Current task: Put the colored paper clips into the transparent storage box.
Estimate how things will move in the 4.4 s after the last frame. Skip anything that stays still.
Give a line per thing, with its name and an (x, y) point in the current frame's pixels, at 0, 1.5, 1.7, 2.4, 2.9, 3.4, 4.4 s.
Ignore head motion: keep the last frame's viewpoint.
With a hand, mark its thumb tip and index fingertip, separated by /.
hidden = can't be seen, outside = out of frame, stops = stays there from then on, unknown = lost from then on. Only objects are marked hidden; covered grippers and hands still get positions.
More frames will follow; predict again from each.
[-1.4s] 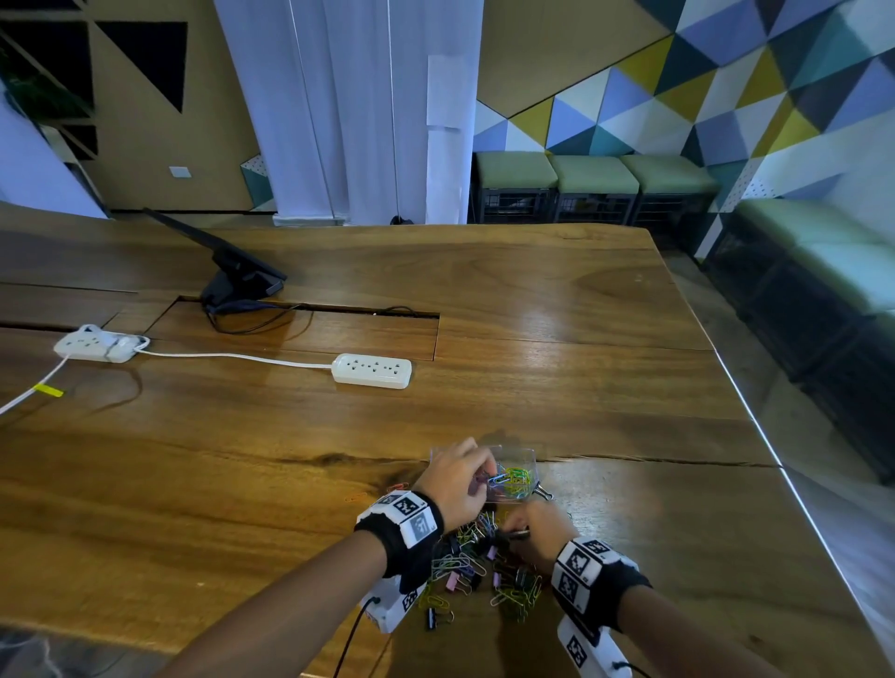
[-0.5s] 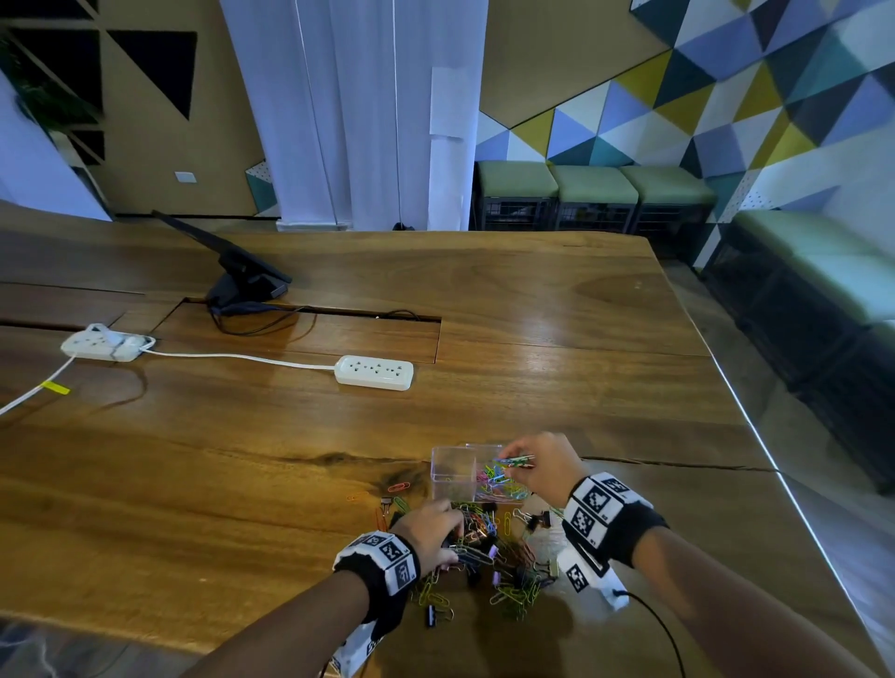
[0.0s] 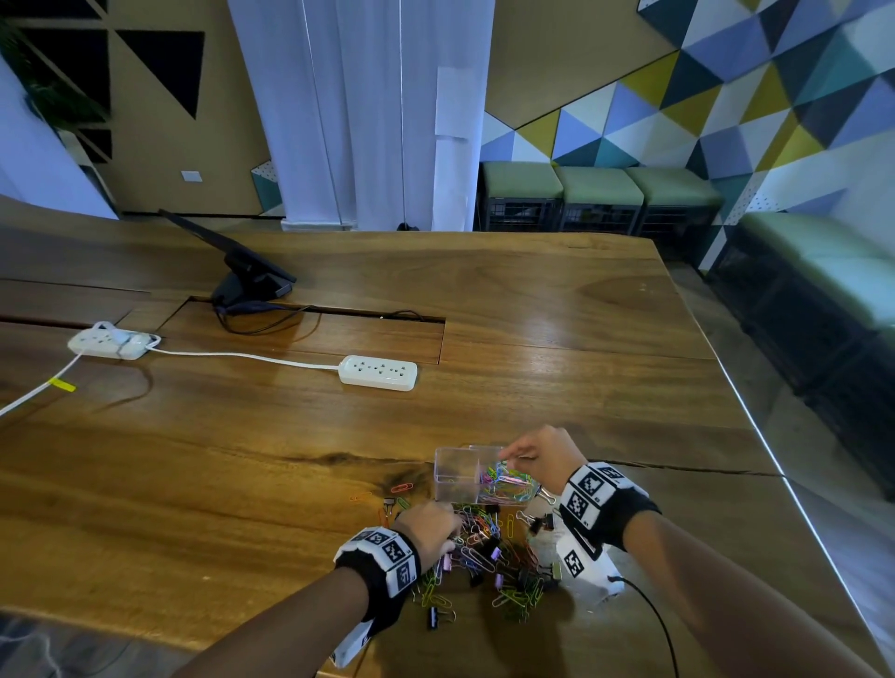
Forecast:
bunch of colored paper clips: (456, 537) (510, 482) (508, 482) (508, 480) hidden hidden hidden
bunch of green and yellow paper clips: hidden hidden hidden (524, 589) (516, 573) (517, 576) (522, 447)
small bunch of mixed paper clips: hidden hidden hidden hidden (436, 545) (441, 543) (468, 488)
left hand: (455, 535)/(452, 524) (489, 473)/(516, 466) (489, 475)/(510, 476) (450, 576)/(439, 507) (439, 554)/(434, 527) (430, 534)/(433, 525) (469, 486)/(466, 479)
right hand: (509, 459)/(499, 453) (521, 588)/(513, 544) (517, 572)/(512, 546) (527, 602)/(505, 522) (514, 597)/(499, 550) (516, 578)/(507, 563) (520, 456)/(521, 448)

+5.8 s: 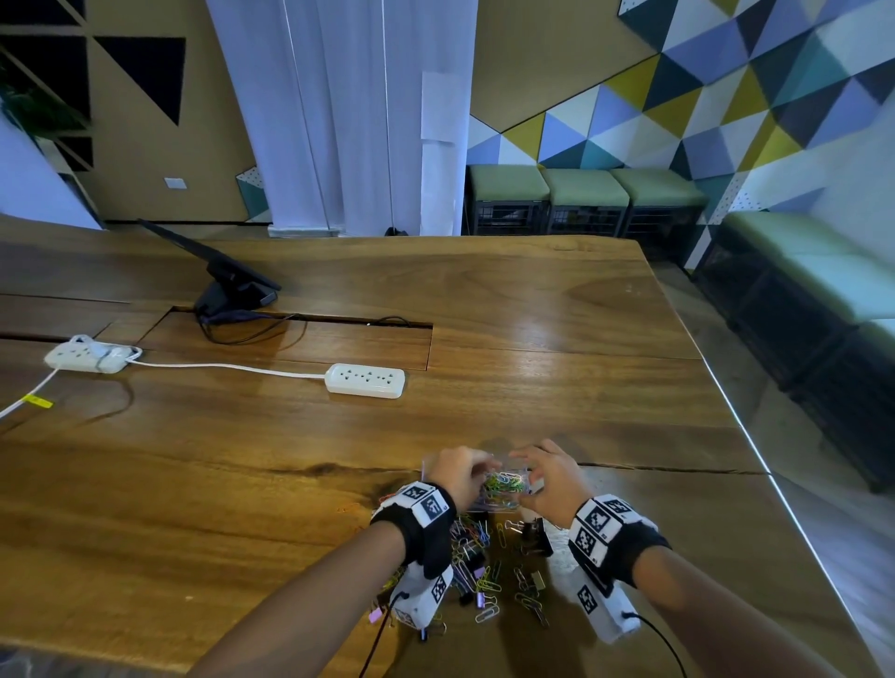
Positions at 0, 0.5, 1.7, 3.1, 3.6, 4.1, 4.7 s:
bunch of yellow paper clips: hidden hidden (469, 544) (492, 541) (491, 480) (494, 478) (483, 480)
left hand: (482, 469)/(499, 460) (382, 510)/(393, 479) (404, 536)/(411, 526) (448, 546)/(453, 530) (444, 547)/(455, 529) (444, 546)/(442, 538) (442, 545)/(443, 535)
right hand: (513, 498)/(506, 449) (521, 533)/(523, 519) (467, 558)/(457, 520) (488, 540)/(480, 535) (497, 479)/(491, 472) (498, 462)/(486, 457) (507, 493)/(484, 474)

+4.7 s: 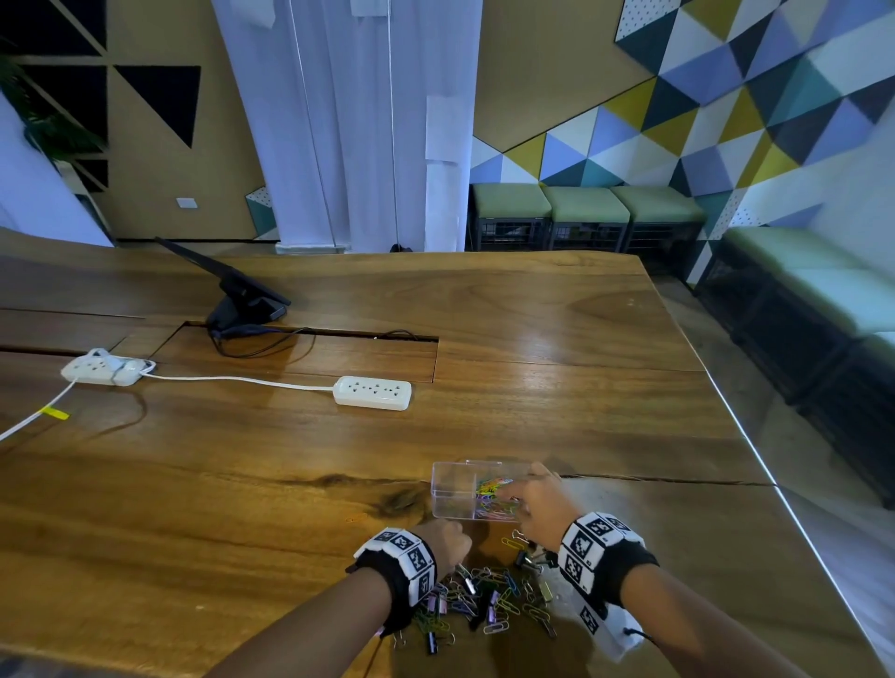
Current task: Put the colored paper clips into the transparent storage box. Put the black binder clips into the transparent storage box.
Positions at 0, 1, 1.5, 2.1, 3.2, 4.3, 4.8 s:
left hand: (450, 555)/(450, 546) (495, 478)/(506, 469) (476, 487)/(495, 481) (368, 515)/(367, 490) (367, 524)/(366, 522) (458, 604)/(460, 557) (473, 612)/(460, 567)
right hand: (514, 503)/(490, 484) (523, 505)/(517, 458) (524, 504)/(517, 457) (524, 538)/(508, 523) (502, 550)/(490, 543) (492, 586)/(488, 574) (495, 577)/(491, 572)

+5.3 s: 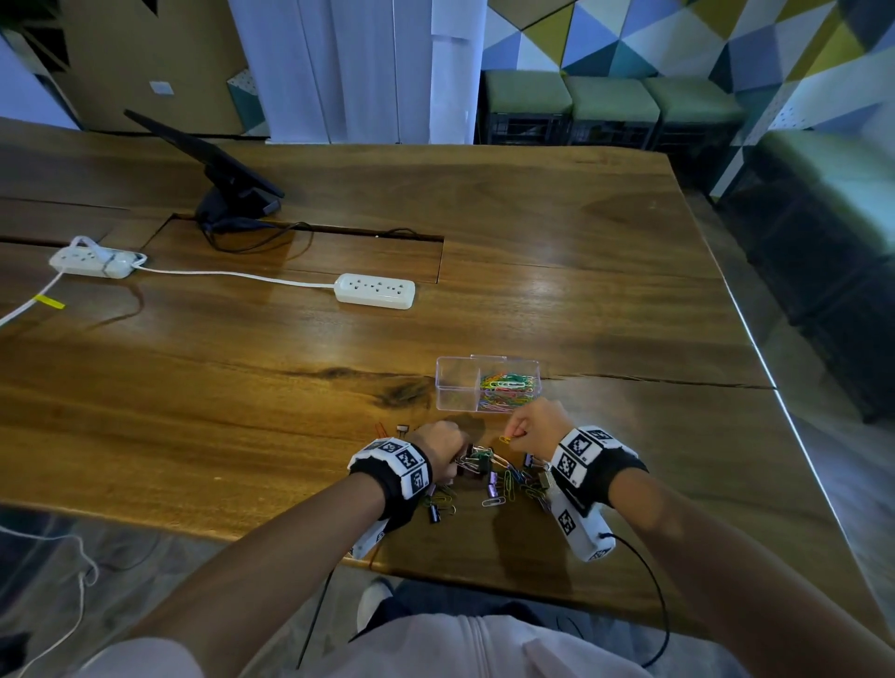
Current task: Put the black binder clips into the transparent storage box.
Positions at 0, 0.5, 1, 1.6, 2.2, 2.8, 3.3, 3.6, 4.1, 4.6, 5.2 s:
yellow paper clip: (505, 439) (516, 372) hidden hidden hidden hidden hidden hidden hidden hidden hidden
pink paper clips: hidden (467, 442) (488, 387) (512, 366) (512, 385) (506, 385) (506, 385) (506, 385) (506, 385) hidden hidden
pink and yellow paper clips: hidden hidden hidden hidden hidden hidden hidden hidden (507, 469) (506, 430) (511, 382)
left hand: (450, 465)/(457, 448) (453, 449)/(461, 433) (478, 395)/(483, 381) (503, 375)/(507, 363) (500, 376)/(514, 372) (484, 462)/(489, 443) (480, 435)/(482, 416) (462, 427)/(460, 410) (474, 462)/(469, 445) (459, 458)/(457, 439) (461, 463)/(455, 451)
right hand: (510, 439)/(506, 434) (521, 370)/(517, 365) (523, 370)/(509, 369) (517, 384)/(518, 389) (539, 435)/(552, 445) (505, 480)/(508, 450) (508, 484)/(508, 472) (508, 481)/(506, 473) (514, 475)/(515, 468) (509, 428)/(508, 428) (515, 380)/(516, 373)

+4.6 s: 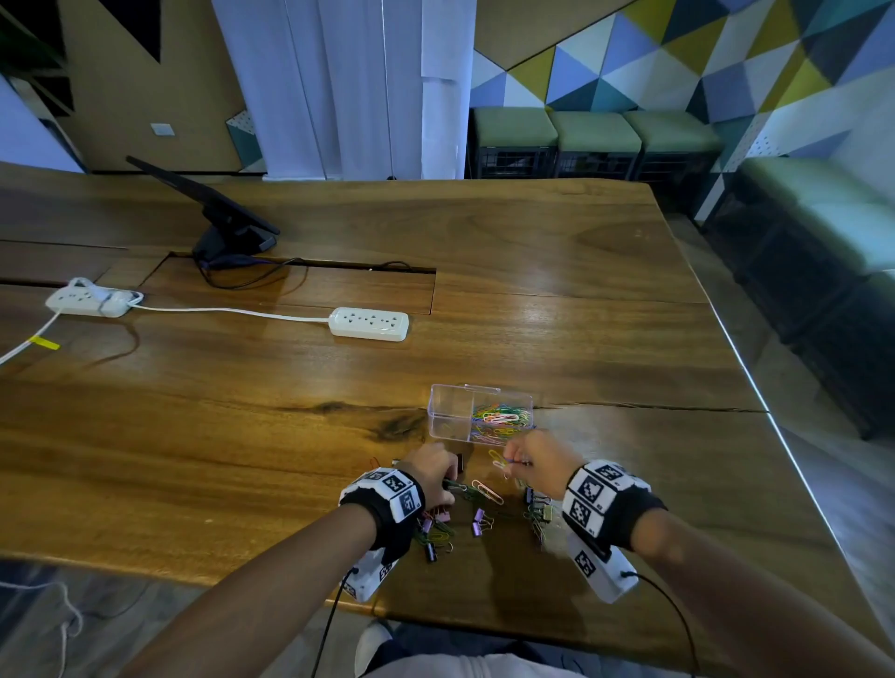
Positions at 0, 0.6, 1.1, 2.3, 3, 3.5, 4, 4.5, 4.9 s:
pink and yellow paper clips: (501, 463) (504, 413) (493, 414) hidden hidden hidden hidden hidden hidden
large pink paper clip: (487, 491) (487, 491) (490, 494) hidden (509, 397) (512, 412) hidden hidden hidden
black binder clip: hidden hidden hidden hidden hidden hidden (453, 469) (447, 487) (462, 472)
left hand: (455, 493)/(453, 473) (457, 497)/(451, 485) (477, 488)/(473, 478) (470, 485)/(462, 478) (502, 400)/(496, 393) (486, 397)/(502, 388) (413, 446)/(425, 417) (416, 497)/(427, 478) (416, 512)/(435, 477)
right hand: (504, 461)/(504, 461) (509, 412)/(509, 404) (507, 449)/(499, 445) (512, 499)/(509, 491) (503, 490)/(499, 481) (502, 464)/(498, 469) (507, 400)/(501, 399) (456, 483)/(440, 473) (461, 472)/(449, 468)

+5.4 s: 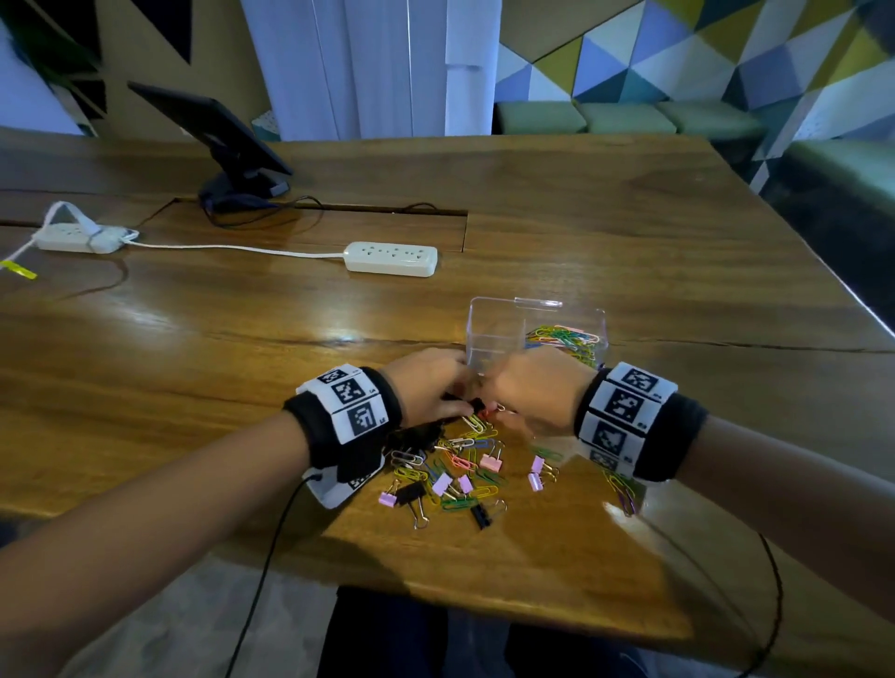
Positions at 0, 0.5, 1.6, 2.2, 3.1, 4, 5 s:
left hand: (476, 408)/(475, 392) (477, 411)/(472, 386) (433, 452)/(454, 423) (436, 417)/(447, 402) (458, 438)/(456, 420) (464, 434)/(479, 410) (470, 427)/(477, 419)
right hand: (493, 407)/(483, 400) (491, 434)/(483, 394) (469, 442)/(459, 418) (484, 435)/(473, 425) (529, 369)/(523, 366) (506, 376)/(500, 376) (508, 435)/(502, 431)

